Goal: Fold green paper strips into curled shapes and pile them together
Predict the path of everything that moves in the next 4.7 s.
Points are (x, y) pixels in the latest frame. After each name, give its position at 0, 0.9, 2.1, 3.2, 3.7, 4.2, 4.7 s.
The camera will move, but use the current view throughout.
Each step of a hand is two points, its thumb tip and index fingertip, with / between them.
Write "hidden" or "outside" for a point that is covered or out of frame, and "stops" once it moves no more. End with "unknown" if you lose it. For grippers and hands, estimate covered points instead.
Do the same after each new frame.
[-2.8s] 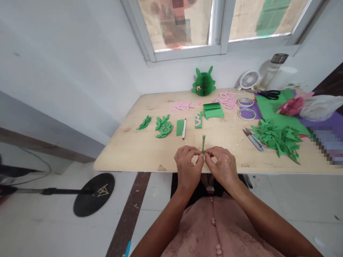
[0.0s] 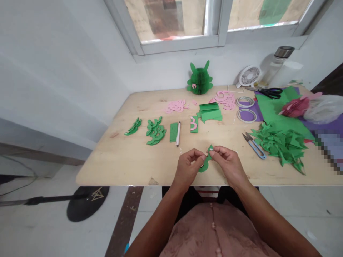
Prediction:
left hand: (207, 156)/(206, 160) (206, 151)/(205, 153) (205, 155)/(203, 156) (201, 157)/(203, 159) (201, 156)/(203, 158) (201, 156)/(203, 157) (200, 154)/(202, 155)

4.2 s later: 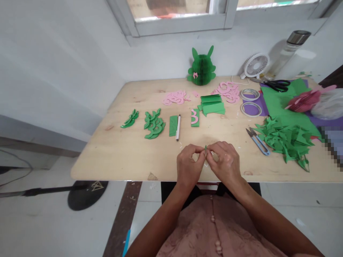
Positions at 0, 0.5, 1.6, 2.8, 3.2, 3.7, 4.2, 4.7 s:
wavy green paper cutout: (206, 151) (204, 156) (205, 160) (206, 160) (206, 158) (208, 153) (207, 149) (205, 149)
left hand: (203, 152)/(205, 153) (202, 150)/(204, 151) (206, 152)/(206, 152) (206, 150)/(207, 151) (206, 148)/(206, 150) (209, 143)/(209, 144) stops
right hand: (209, 150)/(207, 154) (208, 150)/(207, 151) (209, 150)/(207, 151) (210, 148)/(207, 150) (210, 145)/(208, 148) (212, 140)/(210, 144) stops

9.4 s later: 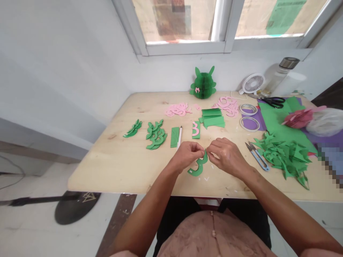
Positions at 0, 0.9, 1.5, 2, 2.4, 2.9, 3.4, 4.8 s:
wavy green paper cutout: (200, 163) (198, 165) (202, 161) (204, 151) (207, 150) (206, 148) (206, 151) (204, 159)
left hand: (205, 155)/(205, 156) (204, 158)/(204, 157) (206, 152)/(204, 153) (205, 152)/(207, 155) (205, 150)/(207, 151) (204, 150)/(207, 152) (204, 149)/(207, 152) (210, 148)/(207, 152)

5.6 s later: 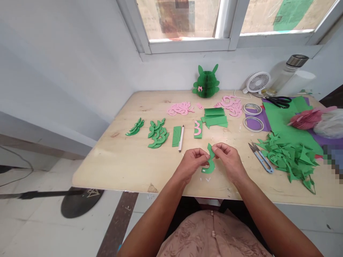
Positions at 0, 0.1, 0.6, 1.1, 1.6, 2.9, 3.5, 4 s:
wavy green paper cutout: (210, 160) (211, 160) (211, 158) (211, 159) (210, 157) (208, 153) (209, 147) (212, 146)
left hand: (213, 157)/(209, 160) (214, 157)/(210, 160) (211, 155)/(209, 160) (211, 158)/(210, 163) (209, 154)/(208, 158) (206, 152)/(205, 155) (208, 159)/(207, 162) (203, 159)/(203, 159)
right hand: (211, 147)/(212, 151) (211, 147)/(212, 151) (214, 147)/(211, 154) (215, 149)/(213, 150) (210, 154)/(213, 158) (210, 155)/(211, 161) stops

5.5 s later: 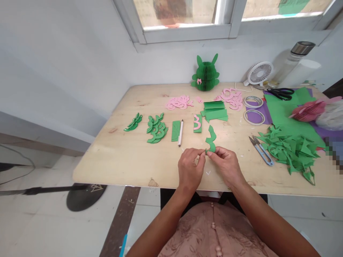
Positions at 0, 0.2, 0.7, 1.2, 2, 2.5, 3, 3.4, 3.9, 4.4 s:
wavy green paper cutout: (211, 141) (210, 141) (211, 140) (211, 140) (210, 141) (211, 141) (212, 140) (211, 142) (207, 148) (205, 149)
left hand: (203, 154)/(207, 154) (203, 154)/(206, 155) (203, 153)/(202, 151) (203, 153)/(204, 152) (206, 153)/(205, 150) (204, 152)/(204, 152) (198, 158)/(201, 155) (200, 156)/(201, 155) (208, 147)/(208, 151) (202, 146)/(204, 148)
right hand: (207, 153)/(207, 155) (206, 154)/(207, 155) (208, 151)/(209, 153) (207, 152)/(207, 154) (207, 154)/(207, 155) (208, 153)/(208, 154) (209, 152)/(210, 154) (209, 154)/(209, 157) (210, 156)/(209, 162) (208, 157)/(204, 159)

